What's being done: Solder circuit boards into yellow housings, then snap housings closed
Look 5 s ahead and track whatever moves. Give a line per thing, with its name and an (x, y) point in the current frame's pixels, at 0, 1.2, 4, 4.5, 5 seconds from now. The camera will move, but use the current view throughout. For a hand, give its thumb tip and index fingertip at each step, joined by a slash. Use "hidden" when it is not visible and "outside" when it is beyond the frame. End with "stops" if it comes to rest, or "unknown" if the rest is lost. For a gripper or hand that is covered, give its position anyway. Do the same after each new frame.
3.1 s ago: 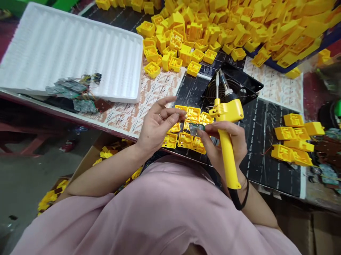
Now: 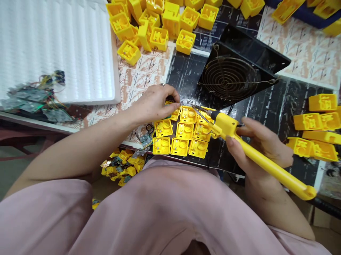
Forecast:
yellow soldering gun: (250, 151) (253, 161) hidden (245, 185) (257, 187)
left hand: (176, 105)/(177, 103) (180, 113)/(176, 117) (169, 131)/(170, 132) (176, 129)/(171, 131) (177, 128)/(171, 131)
right hand: (224, 141)/(239, 128) (222, 148)/(227, 148) unknown

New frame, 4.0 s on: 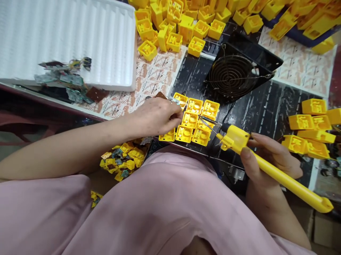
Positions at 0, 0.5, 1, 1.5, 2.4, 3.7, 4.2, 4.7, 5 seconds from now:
yellow soldering gun: hidden (244, 161) (255, 161) (257, 157) (238, 154) (249, 143) (257, 151) (259, 172) (242, 183)
left hand: (176, 117)/(176, 120) (182, 118)/(177, 121) (184, 117)/(177, 120) (179, 112)/(179, 117) (183, 111)/(177, 116) (138, 82)/(142, 89) unknown

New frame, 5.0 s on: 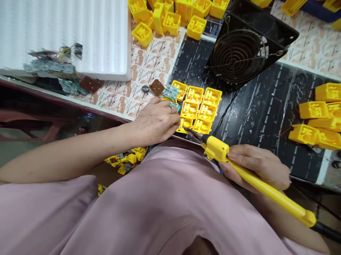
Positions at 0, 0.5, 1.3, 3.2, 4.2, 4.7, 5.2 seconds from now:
yellow soldering gun: (245, 174) (244, 180) (237, 175) (255, 161) (250, 167) (245, 130) (216, 110)
left hand: (178, 121)/(172, 126) (179, 121)/(172, 126) (179, 122)/(170, 126) (175, 115)/(174, 119) (179, 116)/(171, 122) (179, 117)/(173, 120) (187, 132)/(199, 102)
right hand: (218, 160)/(226, 162) (214, 159)/(222, 164) (213, 159)/(220, 165) (231, 150)/(250, 137) (223, 150)/(231, 155) (221, 136)/(221, 131) (194, 138)/(202, 117)

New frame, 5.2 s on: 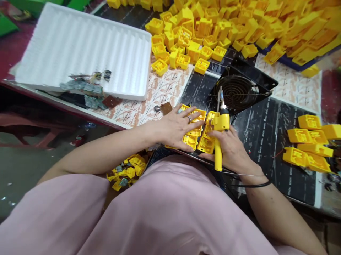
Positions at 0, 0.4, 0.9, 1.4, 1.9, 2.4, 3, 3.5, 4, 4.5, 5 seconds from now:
yellow soldering gun: (220, 131) (212, 133) (221, 137) (222, 136) (219, 135) (200, 114) (206, 108) (218, 117) (295, 137) (240, 144) (240, 147)
white foam tray: (88, 53) (88, 53) (88, 53) (109, 34) (100, 56) stops
yellow housing: (212, 118) (205, 118) (197, 117) stops
yellow housing: (209, 131) (202, 132) (194, 130) stops
yellow housing: (206, 145) (199, 145) (190, 143) stops
wired green circuit board: hidden hidden hidden (94, 66) (129, 77) (181, 115) (188, 111) (174, 118) hidden hidden hidden
wired green circuit board: hidden hidden hidden hidden hidden (175, 121) (158, 114) (145, 110) stops
left hand: (193, 149)/(204, 123) (123, 158)/(130, 155) (100, 80)/(99, 78) (88, 44)/(89, 47) (118, 48)/(120, 48) (174, 100)/(166, 105) (167, 108)/(169, 108) (188, 103)/(190, 108) (187, 111)/(187, 112) stops
right hand: (200, 155)/(208, 136) (195, 152)/(200, 138) (198, 147)/(205, 138) (202, 140)/(203, 131) (203, 135)/(199, 125) (178, 122)/(185, 111) (183, 118)/(191, 106) (191, 128)/(199, 117) (309, 147)/(293, 124) (217, 137)/(223, 137) (219, 136)/(222, 140)

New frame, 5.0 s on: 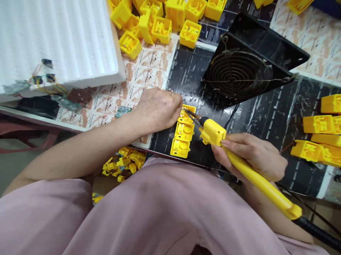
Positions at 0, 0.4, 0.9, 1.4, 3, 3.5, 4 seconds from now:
yellow soldering gun: (239, 161) (249, 165) (252, 158) (262, 167) (260, 169) (259, 176) (258, 183)
wired green circuit board: (124, 111) (124, 111) (124, 111) (124, 111) (124, 111) (130, 117) (125, 112)
left hand: (176, 106)/(173, 108) (177, 106)/(174, 108) (178, 101)/(178, 101) (175, 109)/(175, 114) (178, 109)/(179, 106) (133, 121)/(138, 117) (169, 129)/(171, 131)
right hand: (212, 147)/(217, 149) (220, 146)/(224, 149) (223, 144)/(245, 130) (228, 150)/(247, 138) (229, 150)/(259, 137) unknown

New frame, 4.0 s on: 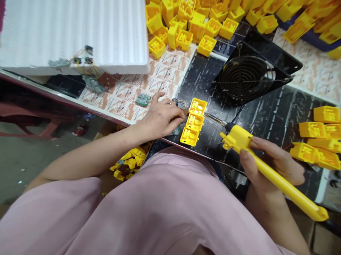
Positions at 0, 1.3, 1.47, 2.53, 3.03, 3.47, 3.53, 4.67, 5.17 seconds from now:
yellow soldering gun: (262, 164) (256, 169) (250, 167) (264, 166) (265, 165) (263, 164) (263, 164) (245, 164) (257, 164)
left hand: (181, 118)/(181, 121) (186, 119)/(180, 124) (185, 119)/(180, 124) (189, 117)/(181, 122) (188, 118)/(181, 122) (184, 114)/(184, 118) (184, 114)/(185, 118) (187, 112)/(183, 116) (187, 112)/(183, 116)
right hand: (237, 150)/(253, 141) (229, 152)/(234, 158) (224, 156)/(233, 161) (231, 151)/(242, 154) (234, 150)/(250, 134) (233, 151)/(249, 140) (233, 149)/(250, 136) (220, 150)/(230, 153) (230, 149)/(239, 148)

